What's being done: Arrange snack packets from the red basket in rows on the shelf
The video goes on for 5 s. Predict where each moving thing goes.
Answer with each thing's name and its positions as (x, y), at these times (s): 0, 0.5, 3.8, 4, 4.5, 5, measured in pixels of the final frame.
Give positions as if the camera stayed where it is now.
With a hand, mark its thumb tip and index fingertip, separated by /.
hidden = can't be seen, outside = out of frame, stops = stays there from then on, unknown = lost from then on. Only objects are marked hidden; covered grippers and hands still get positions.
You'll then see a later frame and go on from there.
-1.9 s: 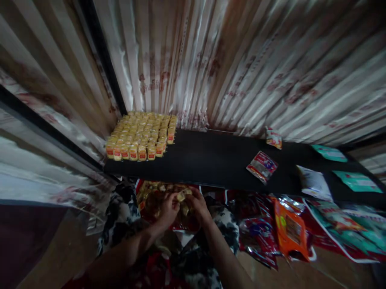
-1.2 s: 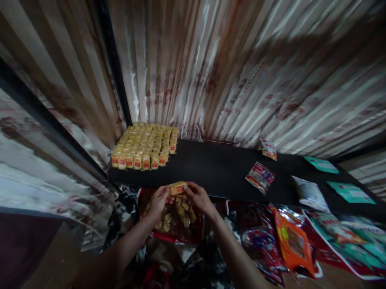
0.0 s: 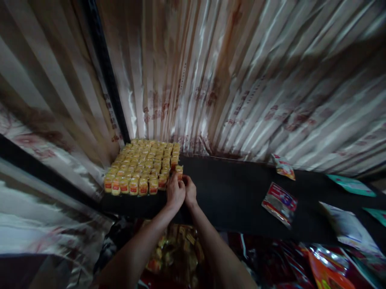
small yellow snack packet with red label: hidden hidden (175, 251) (176, 233) (181, 195) (174, 175)

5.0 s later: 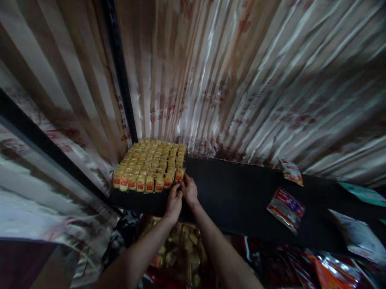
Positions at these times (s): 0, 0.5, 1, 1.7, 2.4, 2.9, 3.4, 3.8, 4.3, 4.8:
small yellow snack packet with red label: hidden hidden hidden hidden hidden (172, 243) (171, 232) (163, 211) (152, 193) (150, 187)
left hand: (180, 192)/(180, 184) (178, 188)/(179, 181) (178, 187)/(179, 181) (167, 228)/(172, 225) (153, 258)/(162, 247) (164, 258)/(171, 250) (165, 249)/(163, 241) (157, 225)/(156, 219) (146, 203)/(147, 197) (144, 196)/(144, 191)
right hand: (182, 180)/(183, 174) (182, 179)/(180, 172) (180, 179)/(181, 172) (180, 216)/(177, 211) (162, 246)/(160, 246) (179, 244)/(181, 240) (178, 239)/(181, 225) (164, 218)/(167, 208) (152, 199)/(156, 190) (151, 196)/(154, 185)

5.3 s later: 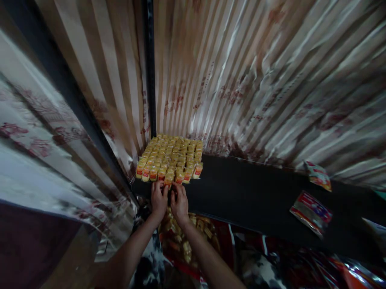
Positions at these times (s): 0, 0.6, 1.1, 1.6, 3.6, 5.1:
small yellow snack packet with red label: hidden hidden hidden hidden (150, 197) (137, 172)
left hand: (165, 187)/(165, 184) (166, 202)/(169, 199) unknown
right hand: (174, 193)/(171, 183) (179, 216)/(175, 210) (171, 241)/(166, 238) unknown

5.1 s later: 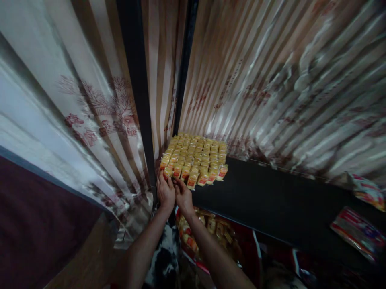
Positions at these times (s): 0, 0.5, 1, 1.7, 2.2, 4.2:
left hand: (168, 178)/(163, 169) (165, 172)/(158, 164) (168, 176)/(164, 166) (168, 172)/(160, 164) (166, 172)/(162, 164) (195, 238)/(196, 227)
right hand: (175, 185)/(174, 178) (179, 190)/(175, 187) (180, 189)/(175, 187) (180, 190)/(174, 187) (179, 190)/(174, 188) (203, 239)/(202, 238)

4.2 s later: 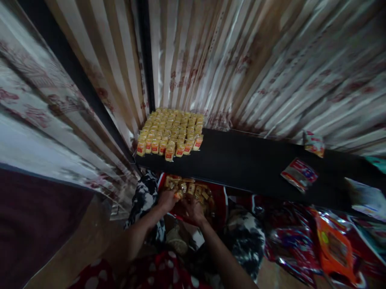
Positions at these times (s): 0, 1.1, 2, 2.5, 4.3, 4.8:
small yellow snack packet with red label: (178, 195) (149, 150) stops
left hand: (176, 199)/(178, 191) (151, 168)/(150, 156) (150, 164)/(150, 154) (151, 163)/(151, 153) (177, 201)/(179, 194) (178, 196)/(180, 190)
right hand: (182, 199)/(182, 198) (150, 152)/(150, 147) (151, 158)/(145, 150) (151, 159)/(146, 150) unknown

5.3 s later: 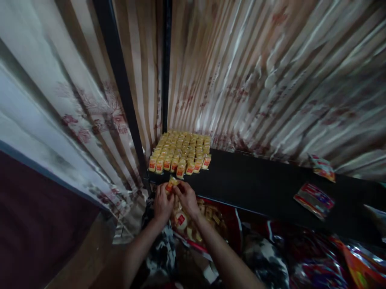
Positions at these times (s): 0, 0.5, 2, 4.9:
small yellow snack packet with red label: (171, 185) (165, 169) stops
left hand: (171, 191)/(169, 184) (167, 175)/(162, 170) (165, 173)/(165, 169) (192, 221)/(195, 207)
right hand: (175, 186)/(175, 182) (173, 183)/(169, 177) (172, 184)/(168, 172) unknown

